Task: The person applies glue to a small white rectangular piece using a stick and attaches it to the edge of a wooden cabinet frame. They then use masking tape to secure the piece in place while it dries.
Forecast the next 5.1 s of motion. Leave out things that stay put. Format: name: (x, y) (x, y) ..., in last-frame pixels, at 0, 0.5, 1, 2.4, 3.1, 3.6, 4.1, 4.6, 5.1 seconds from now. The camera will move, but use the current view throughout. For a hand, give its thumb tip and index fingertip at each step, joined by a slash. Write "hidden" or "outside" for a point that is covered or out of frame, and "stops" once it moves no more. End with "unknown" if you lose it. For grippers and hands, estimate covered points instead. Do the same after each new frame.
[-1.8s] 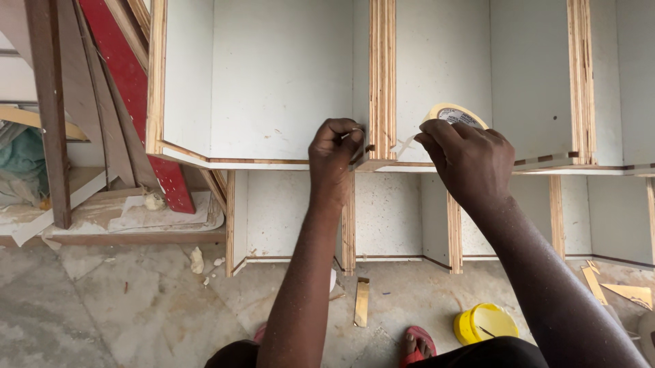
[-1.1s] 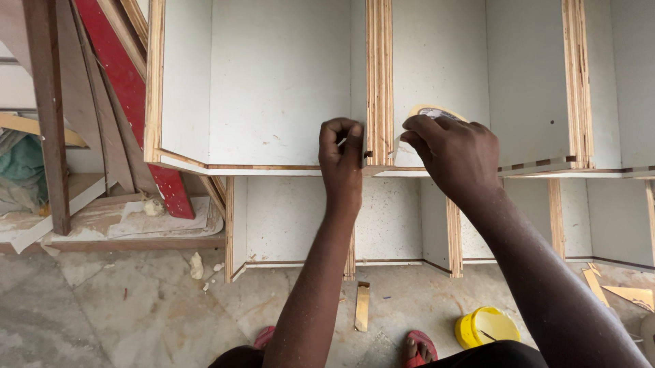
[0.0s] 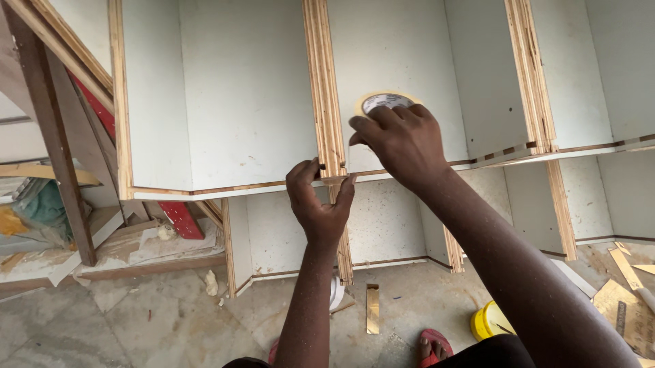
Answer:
roll of masking tape: (389, 114) (375, 131) (361, 146) (395, 148) (405, 180) (370, 193) (378, 198) (419, 163) (413, 154)
left hand: (353, 175)/(318, 161) (339, 161)/(310, 156) (339, 157)/(314, 160) (363, 176)/(330, 147) (321, 170)/(319, 166) (370, 191)/(361, 189) (344, 183)/(339, 186) (332, 171)/(327, 167) (330, 157)/(324, 157)
right hand: (353, 138)/(358, 123) (342, 146)/(347, 132) (349, 147)/(349, 144) (382, 151)/(407, 121) (411, 168)/(414, 150) (369, 205)/(365, 178) (363, 206)/(364, 173) (385, 168)/(390, 159) (380, 159)/(388, 154)

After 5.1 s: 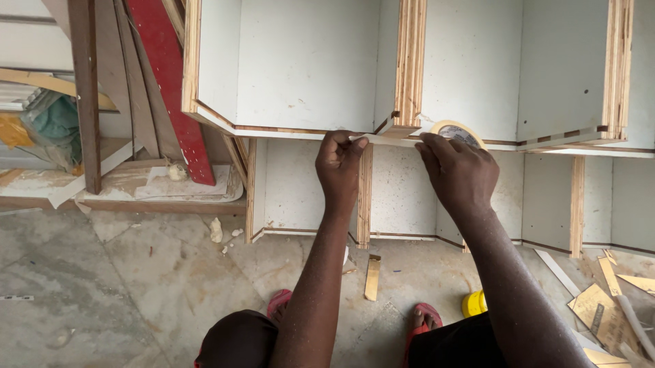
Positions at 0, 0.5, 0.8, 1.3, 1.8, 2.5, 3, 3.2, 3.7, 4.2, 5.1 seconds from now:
roll of masking tape: (455, 143) (458, 140) (453, 141) (452, 138) (452, 129) (448, 123) (447, 123) (442, 125) (431, 126) (411, 146) hidden
left hand: (364, 139)/(357, 138) (366, 138)/(360, 136) (364, 134)/(360, 133) (363, 123)/(363, 122) (376, 112)/(379, 111) (368, 128)/(367, 116) (390, 147)/(372, 131) (395, 160)/(369, 135) (394, 175)/(361, 147) (396, 158)/(371, 145) (388, 150)/(366, 148)
right hand: (419, 145)/(427, 141) (423, 140)/(431, 135) (420, 141)/(428, 135) (421, 137)/(431, 136) (420, 138)/(433, 134) (420, 133)/(427, 123) (409, 142)/(417, 122) (402, 149)/(406, 128) (408, 156)/(400, 139) (408, 154)/(404, 138) (395, 146)/(397, 141)

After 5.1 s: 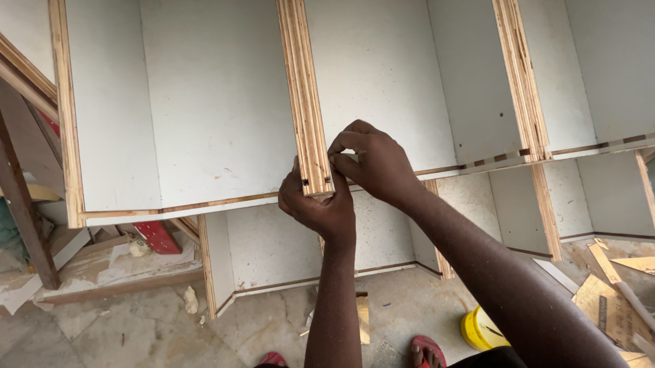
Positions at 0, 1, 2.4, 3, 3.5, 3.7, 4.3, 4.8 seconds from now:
roll of masking tape: hidden (412, 164) (371, 149) (384, 174) (355, 190) (354, 191) (381, 171) (398, 165)
left hand: (330, 165)/(303, 167) (328, 159)/(297, 162) (305, 190)/(313, 143) (334, 182)/(329, 174) (350, 183)/(344, 180) (344, 179)/(340, 179) (320, 159)/(322, 160) (342, 162)/(318, 135)
right hand: (334, 161)/(337, 155) (413, 148)/(429, 126) (369, 149)/(386, 115) (376, 183)/(389, 154) (344, 203)/(346, 167) (345, 205)/(355, 157) (349, 190)/(360, 155) (363, 186)/(369, 155)

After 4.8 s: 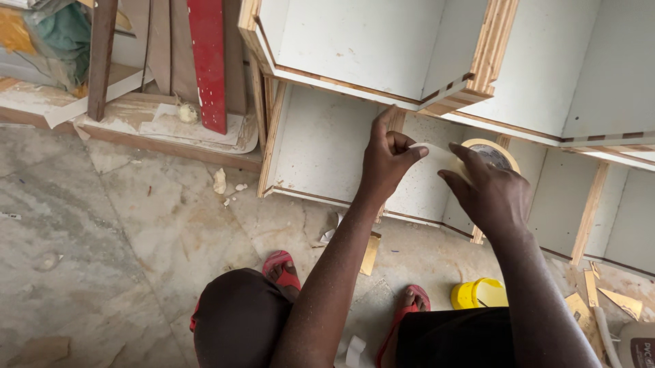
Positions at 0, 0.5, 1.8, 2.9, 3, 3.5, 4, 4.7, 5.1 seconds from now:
roll of masking tape: (485, 164) (478, 165) (500, 132) (511, 127) (512, 125) (516, 123) (515, 121) (522, 110) (502, 91)
left hand: (426, 149)/(406, 117) (418, 138)/(416, 137) (398, 109)/(402, 105) (409, 99)/(407, 99) (413, 93)/(412, 93) (418, 86)/(420, 91) (424, 85)/(420, 80) (447, 136)/(428, 92) (445, 128)/(426, 102)
right hand: (440, 177)/(454, 148) (437, 185)/(453, 153) (467, 123)/(474, 125) (472, 117)/(481, 129) (471, 118)/(482, 131) (469, 122)/(483, 144) (466, 125)/(482, 143) (474, 116)/(489, 129) (465, 119)/(476, 123)

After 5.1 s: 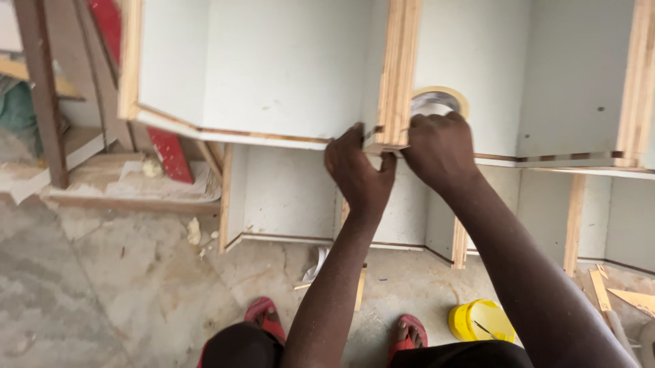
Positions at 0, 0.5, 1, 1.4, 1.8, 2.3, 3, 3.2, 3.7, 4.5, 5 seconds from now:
roll of masking tape: (437, 110) (428, 117) (424, 124) (448, 81) (451, 148) (432, 135) (449, 184) (448, 193) (448, 221) stops
left hand: (385, 149)/(359, 127) (386, 145)/(361, 137) (384, 141)/(359, 137) (375, 139)/(353, 138) (392, 167)/(361, 136) (399, 170)/(379, 124) (392, 160)/(381, 129) (393, 157)/(381, 125) (382, 160)/(372, 117) (379, 158)/(375, 117) (387, 159)/(383, 120)
right hand: (406, 139)/(416, 142) (394, 148)/(400, 138) (394, 135)/(395, 135) (439, 71)/(444, 65) (430, 151)/(454, 133) (430, 131)/(437, 104) (453, 171)/(462, 149) (453, 182)/(455, 158) (453, 208)/(450, 188) stops

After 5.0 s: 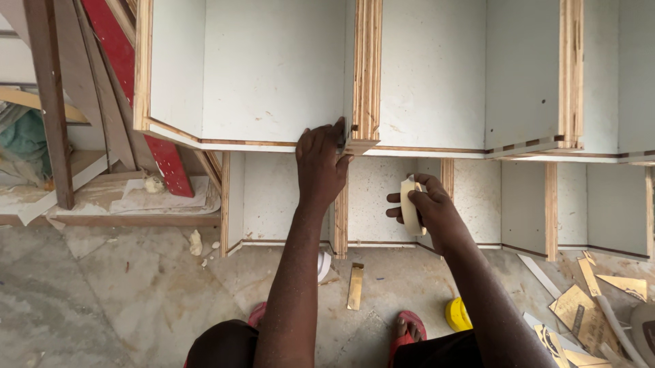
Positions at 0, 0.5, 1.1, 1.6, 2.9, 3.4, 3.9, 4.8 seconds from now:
roll of masking tape: (412, 205) (409, 207) (413, 204) (418, 199) (410, 202) (381, 213) (553, 351) outside
left hand: (351, 156)/(340, 120) (347, 151)/(337, 121) (359, 151)/(340, 120) (363, 148)/(343, 115) (197, 149)/(193, 145) (161, 158)/(163, 153) (227, 225)/(225, 222) outside
right hand: (414, 194)/(411, 177) (410, 195)/(407, 177) (415, 190)/(410, 173) (420, 183)/(418, 168) (404, 190)/(407, 171) (372, 201)/(373, 184) (540, 350)/(554, 328) outside

